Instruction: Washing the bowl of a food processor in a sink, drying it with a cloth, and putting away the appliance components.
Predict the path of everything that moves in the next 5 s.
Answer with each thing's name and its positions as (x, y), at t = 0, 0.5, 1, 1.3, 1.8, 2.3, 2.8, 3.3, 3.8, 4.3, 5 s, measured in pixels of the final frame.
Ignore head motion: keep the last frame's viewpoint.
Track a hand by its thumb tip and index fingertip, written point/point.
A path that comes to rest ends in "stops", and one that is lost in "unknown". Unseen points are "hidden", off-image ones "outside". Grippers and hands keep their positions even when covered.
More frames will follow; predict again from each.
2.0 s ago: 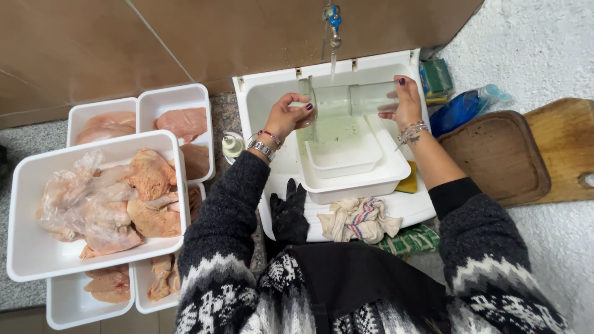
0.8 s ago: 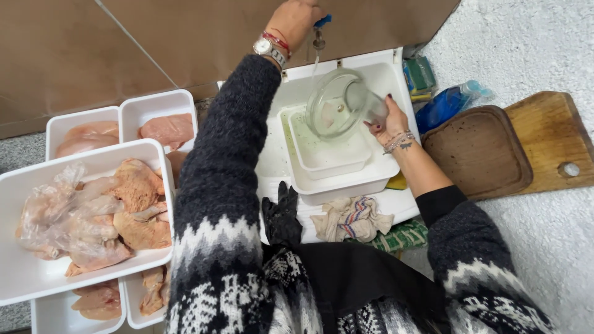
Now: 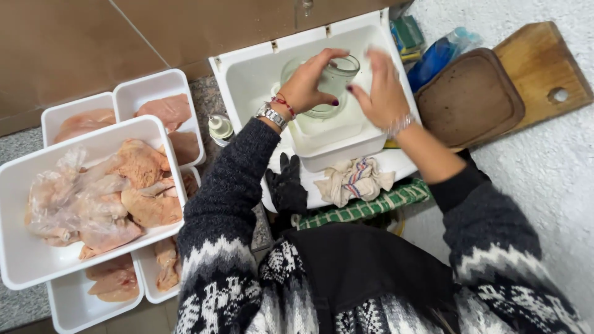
clear food processor lid with feed tube: (322, 83) (323, 80) (332, 97) (319, 91) (310, 102) (311, 102) (303, 80) (321, 101) (310, 97) (299, 78) (304, 65)
off-white cloth with red and blue stripes: (355, 180) (346, 184) (349, 85) (333, 131) (301, 82) (299, 59) (365, 81) (332, 58) (325, 104) (326, 79) (394, 36)
left hand: (338, 104)/(345, 49) (336, 94)/(326, 35) (339, 90)/(326, 57) (310, 77)/(299, 49) (306, 127)/(311, 98) (316, 133)/(320, 106) (259, 74)/(269, 61) (260, 86)/(290, 80) (228, 67)/(266, 59) (222, 63)/(238, 46) (234, 35)/(255, 33)
right hand: (351, 90)/(365, 65) (350, 182)/(345, 178) (352, 94)/(359, 71) (355, 115)/(348, 105) (335, 110)/(321, 99) (323, 89)/(313, 71) (370, 101)/(380, 76) (366, 39)/(333, 62) (334, 60)/(307, 90) (348, 57)/(326, 49) (336, 61)/(334, 52)

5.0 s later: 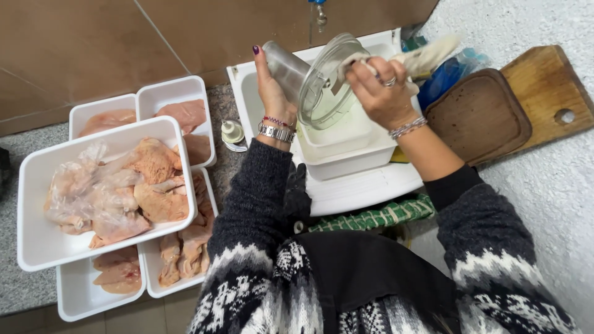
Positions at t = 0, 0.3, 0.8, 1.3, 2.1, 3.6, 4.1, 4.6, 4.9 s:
clear food processor lid with feed tube: (320, 82) (324, 78) (324, 87) (330, 85) (334, 81) (331, 104) (329, 103) (343, 90) (339, 85)
off-white cloth with red and blue stripes: (413, 63) (349, 75) (347, 105) (364, 94) (333, 118) (327, 88) (352, 84) (367, 68) (346, 84)
left hand: (254, 52)/(274, 49) (267, 59)/(286, 56) (266, 67)/(278, 66) (266, 63)/(287, 59) (270, 62)/(286, 58) (349, 165)/(343, 126) (361, 159)/(350, 128) (329, 65)/(331, 48) (325, 52)/(329, 45)
right hand: (353, 80)/(351, 71) (328, 90)/(330, 79) (349, 92)/(344, 81) (368, 89)/(362, 78) (339, 124)/(336, 120) (341, 108)/(334, 102) (364, 103)/(356, 87) (352, 102)/(373, 68) (346, 110)/(339, 93)

